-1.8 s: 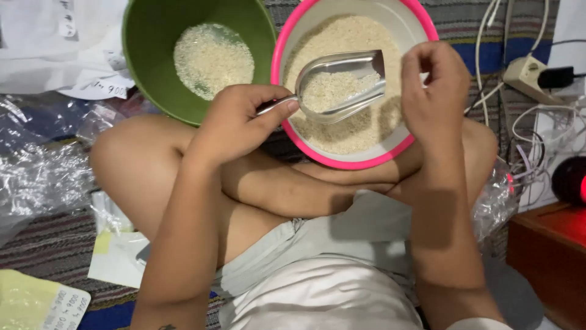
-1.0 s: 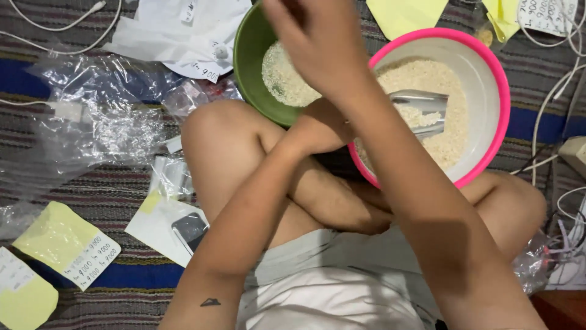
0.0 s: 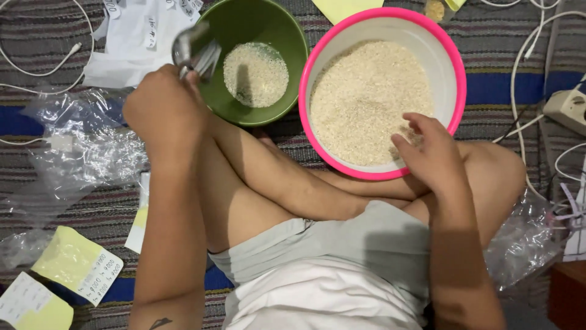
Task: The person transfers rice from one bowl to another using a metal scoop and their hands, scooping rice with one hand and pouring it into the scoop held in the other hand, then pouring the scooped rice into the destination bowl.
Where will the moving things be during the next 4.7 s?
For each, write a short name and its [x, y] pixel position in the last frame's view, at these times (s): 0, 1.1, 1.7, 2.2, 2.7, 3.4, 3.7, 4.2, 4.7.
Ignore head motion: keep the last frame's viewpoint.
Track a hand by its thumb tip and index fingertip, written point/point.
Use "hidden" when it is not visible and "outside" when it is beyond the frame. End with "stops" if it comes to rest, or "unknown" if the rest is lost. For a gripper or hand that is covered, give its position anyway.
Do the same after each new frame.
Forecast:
metal scoop: [196, 51] [369, 102] stops
left hand: [194, 75]/[183, 84] [340, 122]/[337, 119] stops
right hand: [394, 139]/[406, 117] [423, 105]/[417, 90] [424, 100]/[418, 83] [437, 95]/[431, 80] [436, 96]/[428, 80] [435, 99]/[426, 84] [428, 104]/[421, 84] [428, 106]/[422, 85] [420, 99]/[413, 81]

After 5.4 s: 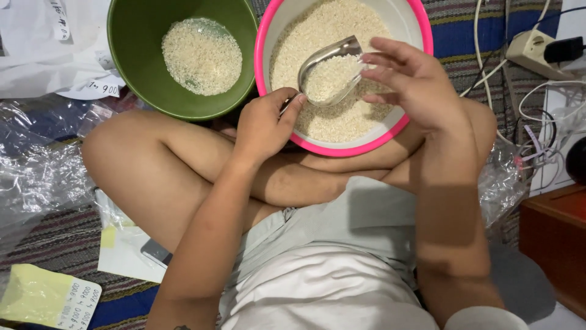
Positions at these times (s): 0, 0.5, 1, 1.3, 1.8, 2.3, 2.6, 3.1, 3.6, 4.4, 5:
metal scoop: [328, 73] [325, 64] [328, 73] [217, 64] [157, 43] [270, 18] [315, 56] [330, 73] [326, 76] stops
left hand: [300, 100]/[296, 96] [296, 98]/[301, 98] [289, 101]/[292, 98] [181, 101]/[171, 94] [142, 78]/[124, 82] [240, 50]/[233, 48] [279, 84]/[274, 74] [293, 91]/[290, 84] stops
right hand: [377, 71]/[373, 44] [396, 94]/[392, 81] [394, 93]/[391, 81] [392, 90]/[394, 72] [358, 88]/[355, 74] [299, 76]/[301, 57] [357, 74]/[352, 65] [397, 55]/[388, 39] [378, 52]/[369, 37] [376, 58]/[368, 43] [372, 67]/[363, 53]

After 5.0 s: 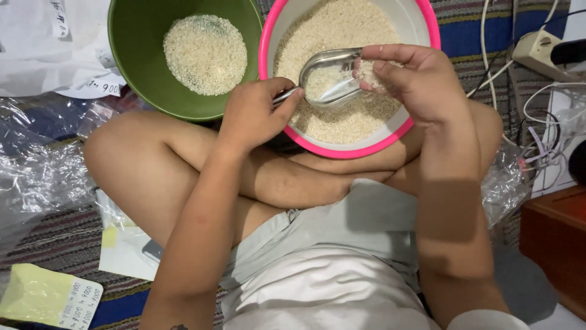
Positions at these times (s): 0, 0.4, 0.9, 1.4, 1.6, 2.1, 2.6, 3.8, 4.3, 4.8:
metal scoop: [329, 78] [329, 79] [329, 80] [329, 84] [331, 85] [328, 84] [323, 82] [320, 74] [303, 53] [147, 39]
left hand: [297, 96]/[292, 90] [297, 97]/[292, 91] [296, 97]/[292, 92] [298, 98]/[293, 94] [298, 98]/[293, 93] [294, 96]/[290, 91] [289, 95]/[285, 89] [284, 90]/[278, 84] [263, 82]/[258, 75] [132, 80]/[123, 79]
right hand: [377, 69]/[368, 55] [377, 69]/[366, 54] [373, 72]/[365, 58] [371, 68]/[364, 49] [372, 68]/[365, 51] [370, 72]/[368, 52] [378, 75]/[380, 55] [387, 73]/[385, 53] [397, 66]/[392, 48] [352, 79]/[364, 58]

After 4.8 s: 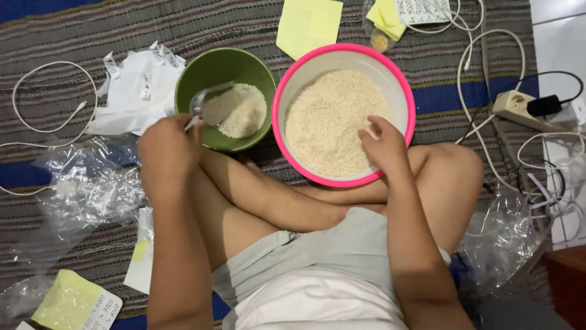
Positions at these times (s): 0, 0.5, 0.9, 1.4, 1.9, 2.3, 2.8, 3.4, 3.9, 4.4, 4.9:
metal scoop: [213, 104] [241, 75] [287, 79] [313, 110] [329, 131] stops
left hand: [200, 126]/[194, 127] [227, 106]/[223, 104] [268, 111]/[268, 110] [294, 130]/[287, 125] [306, 144]/[303, 140] stops
right hand: [359, 135]/[369, 121] [322, 131]/[325, 116] [306, 146]/[312, 131] [362, 124]/[356, 119] [371, 120]/[363, 113] [376, 120]/[368, 113] [375, 121]/[367, 114] [374, 121]/[368, 114] [376, 120]/[369, 113] [379, 121]/[372, 113] [384, 120]/[377, 113]

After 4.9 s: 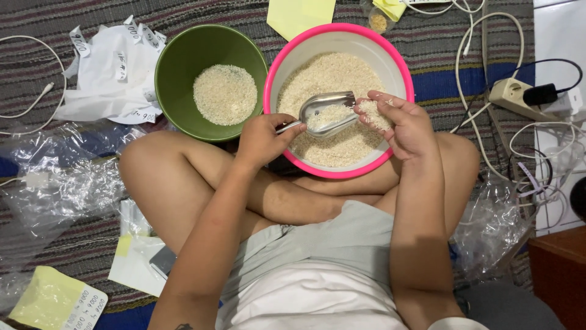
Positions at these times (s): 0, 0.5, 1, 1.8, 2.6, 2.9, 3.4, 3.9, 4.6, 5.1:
metal scoop: [326, 114] [322, 105] [316, 100] [217, 82] [286, 82] [332, 113] [334, 116] [334, 115] [332, 111] [332, 110]
left hand: [301, 126]/[296, 123] [295, 119]/[290, 116] [287, 117]/[283, 114] [196, 103]/[191, 107] [258, 104]/[253, 98] [308, 126]/[303, 123] stops
right hand: [383, 102]/[375, 94] [389, 103]/[380, 97] [387, 99]/[377, 97] [391, 96]/[380, 95] [387, 100]/[378, 92] [381, 101]/[372, 91] [371, 107]/[363, 96] [373, 104]/[364, 93] stops

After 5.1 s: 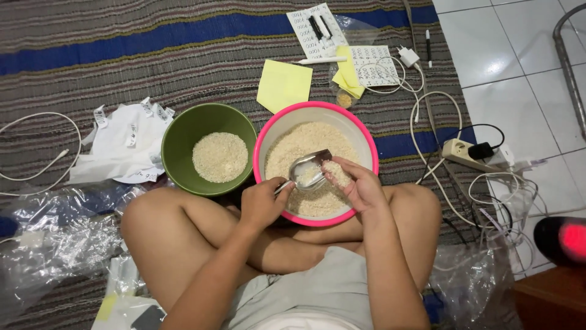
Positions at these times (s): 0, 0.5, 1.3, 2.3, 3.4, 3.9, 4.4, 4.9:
metal scoop: [309, 171] [309, 171] [308, 164] [302, 157] [303, 161] [301, 160] stops
left hand: [290, 186]/[285, 184] [290, 187]/[285, 185] [287, 182]/[283, 180] [285, 181]/[281, 181] [285, 178]/[280, 179] [284, 178]/[279, 178] stops
right hand: [344, 164]/[336, 158] [343, 165]/[336, 159] [362, 158]/[351, 153] [365, 161]/[353, 158] [360, 160]/[349, 158] stops

